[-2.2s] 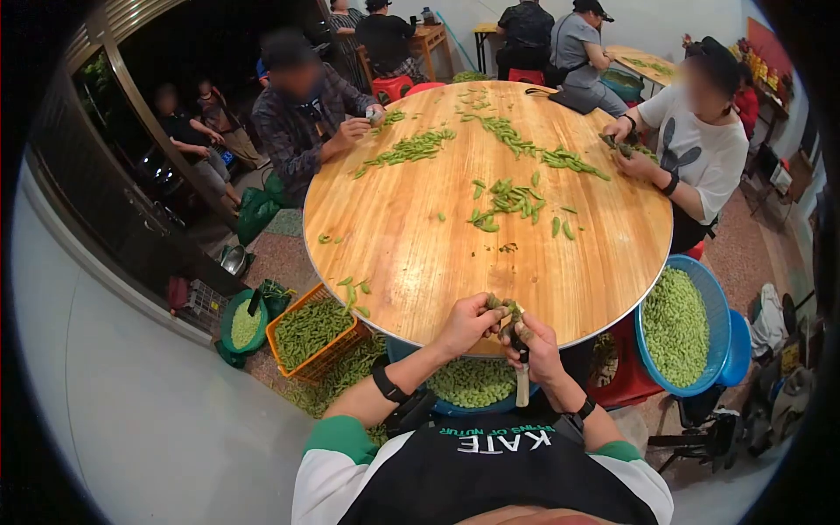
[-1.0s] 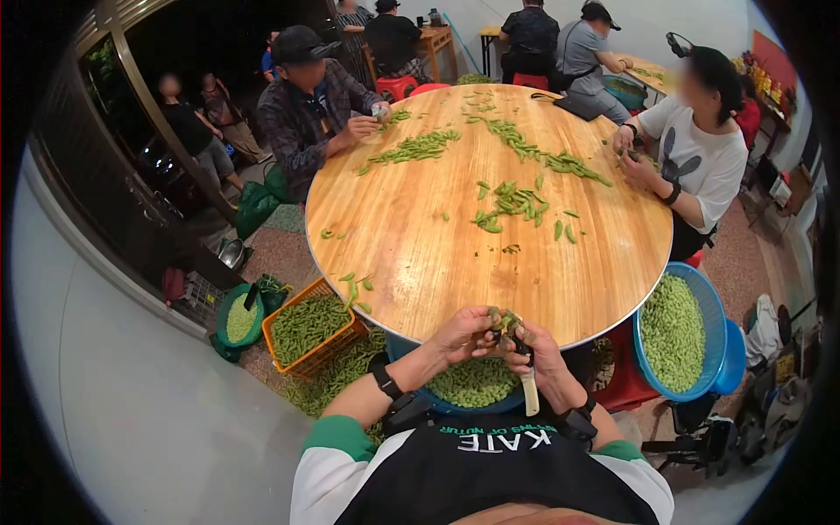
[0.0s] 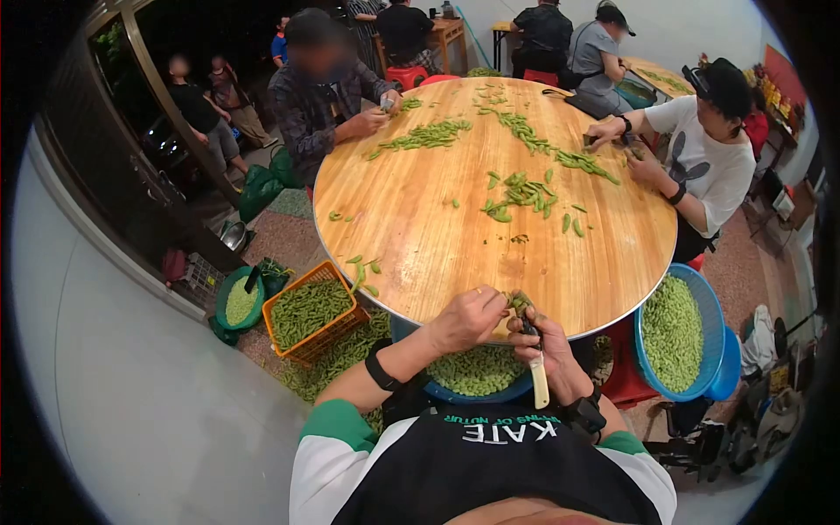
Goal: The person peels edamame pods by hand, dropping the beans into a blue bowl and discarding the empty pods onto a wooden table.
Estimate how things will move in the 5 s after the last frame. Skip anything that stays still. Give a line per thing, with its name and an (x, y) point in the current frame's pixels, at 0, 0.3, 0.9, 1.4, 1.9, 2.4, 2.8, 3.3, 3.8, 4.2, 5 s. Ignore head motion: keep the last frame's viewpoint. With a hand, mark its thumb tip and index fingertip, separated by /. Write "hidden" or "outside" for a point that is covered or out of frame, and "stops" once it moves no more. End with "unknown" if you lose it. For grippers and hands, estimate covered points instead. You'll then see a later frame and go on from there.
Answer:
small knife with cream handle: (537, 364) (534, 368) (529, 364) (528, 362) (527, 360) (526, 358) (527, 356) (526, 360) (518, 363) (524, 363) (534, 346)
green edamame pod: (513, 303) (511, 308) (512, 303) (503, 301) (507, 308) (509, 313) (510, 315) (509, 322) (507, 317) (471, 305) hidden
left hand: (503, 312)/(498, 308) (497, 317)/(494, 316) (504, 309)/(495, 307) (496, 297)/(498, 308) (495, 312)/(491, 314) (500, 315)/(494, 319) (501, 325)/(502, 332) (498, 328)/(500, 336) (500, 331)/(491, 331) (462, 313)/(457, 313) (496, 218)/(500, 214)
right hand: (534, 308)/(519, 301) (528, 315)/(513, 304) (531, 311)/(514, 307) (524, 309)/(508, 297) (511, 313)/(514, 303) (512, 321)/(508, 324) (515, 320)/(509, 322) (517, 320)/(513, 325) (507, 322)/(505, 326) (505, 336)/(503, 334) (533, 301)/(521, 291)

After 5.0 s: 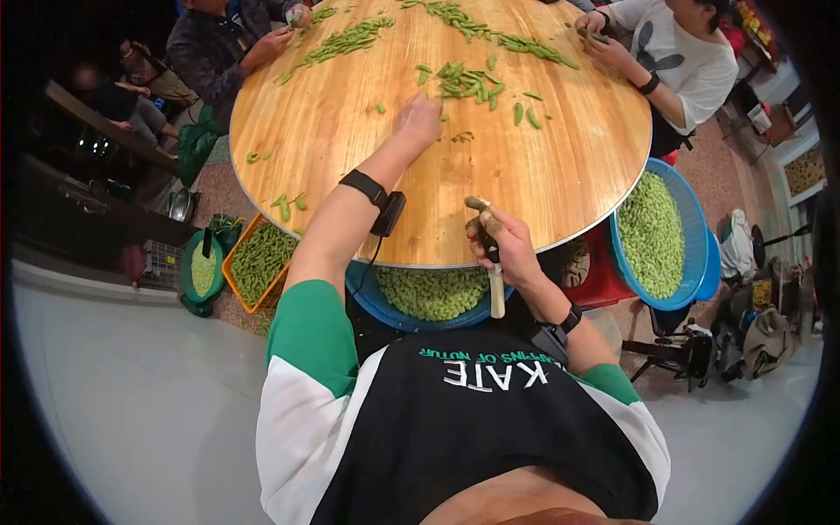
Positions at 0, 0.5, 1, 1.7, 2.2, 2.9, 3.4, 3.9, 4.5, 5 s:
small knife with cream handle: (495, 270) (486, 276) (481, 288) (491, 293) (489, 297) (492, 276) (494, 261) (480, 271) (484, 283) (491, 299)
green edamame pod: hidden (461, 205) (449, 223) (456, 229) (454, 232) (339, 193) hidden hidden hidden hidden
short green edamame pod: (381, 109) (381, 109) (381, 109) (381, 109) (381, 109) (381, 109) (414, 151) (457, 208) (455, 223) (456, 234)
left hand: (431, 117)/(435, 112) (456, 215)/(456, 212) (445, 236)/(447, 233) (445, 238)/(439, 235) (444, 243)/(441, 248) (329, 206)/(334, 196) (379, 109)/(374, 107) (451, 209)/(452, 212) (445, 229)/(450, 227) (454, 232)/(456, 235)
right hand: (486, 217)/(470, 204) (478, 220)/(459, 216) (469, 238)/(450, 236) (476, 236)/(456, 226) (464, 244)/(457, 226) (467, 271)/(450, 249) (480, 228)/(468, 209) (472, 221)/(456, 205) (470, 236)/(451, 221) (463, 248)/(458, 227)

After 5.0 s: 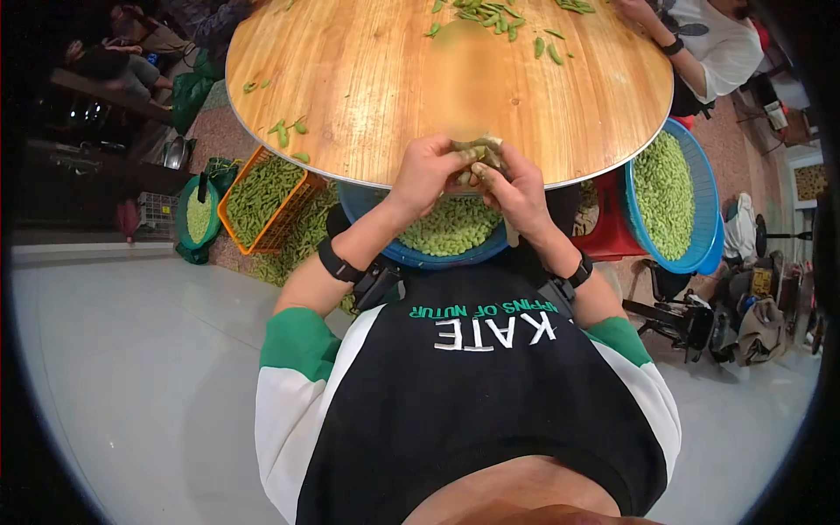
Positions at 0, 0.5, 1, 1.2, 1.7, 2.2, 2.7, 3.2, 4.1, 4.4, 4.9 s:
small knife with cream handle: (509, 228) (534, 208) (530, 204) (528, 204) (521, 202) (489, 220) (494, 223) (503, 227) (491, 229) (495, 235) hidden
short green edamame pod: (472, 156) (338, 114) hidden hidden hidden hidden hidden hidden hidden hidden hidden
green edamame pod: hidden hidden hidden hidden (435, 56) (464, 147) (463, 155) (466, 158) (458, 145) (461, 154) (458, 179)
left hand: (472, 152)/(474, 156) (337, 119)/(331, 113) (430, 22)/(428, 25) (435, 33)/(432, 29) (431, 71)/(426, 64) (462, 150)/(461, 150) (460, 157)/(463, 154) (456, 173)/(451, 163) (445, 168)/(447, 154) (451, 166)/(449, 159) (447, 201)/(444, 187)
right hand: (481, 171)/(475, 148) (511, 146)/(500, 134) (513, 145)/(505, 135) (515, 147)/(505, 137) (520, 143)/(507, 123) (482, 159)/(464, 149) (485, 166)/(468, 165) (484, 165)/(465, 155) (479, 158)/(459, 147) (471, 165)/(463, 162) (468, 189)/(471, 167)

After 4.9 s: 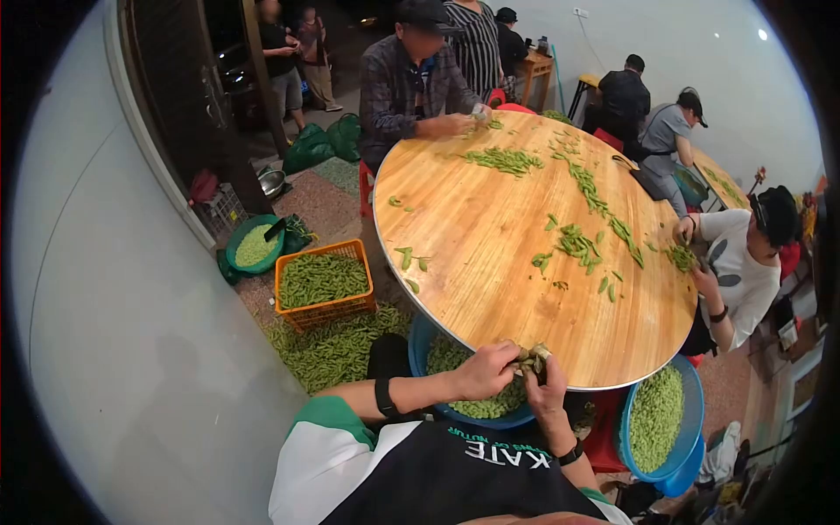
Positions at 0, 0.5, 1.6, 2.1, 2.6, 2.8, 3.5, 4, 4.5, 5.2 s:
small knife with cream handle: hidden hidden hidden (551, 386) (545, 395) (544, 396) (540, 398) (558, 395) (575, 392) (573, 381)
green edamame pod: hidden hidden (553, 256) (553, 331) (544, 343) (543, 347) (539, 348) (511, 374) (450, 302) hidden
left hand: (514, 369)/(517, 360) (512, 372)/(512, 366) (541, 264)/(538, 259) (544, 333)/(545, 334) (535, 344)/(536, 343) (536, 341)/(538, 341) (532, 346)/(532, 349) (505, 379)/(507, 382) (441, 312)/(451, 301) (563, 297)/(576, 290)
right hand: (525, 368)/(535, 354) (519, 371)/(527, 355) (550, 351)/(559, 337) (564, 347)/(556, 329) (549, 360)/(540, 349) (549, 359)/(542, 348) (541, 358)/(538, 344) (519, 387)/(522, 376) (537, 357)/(539, 350) (531, 346)/(530, 341)

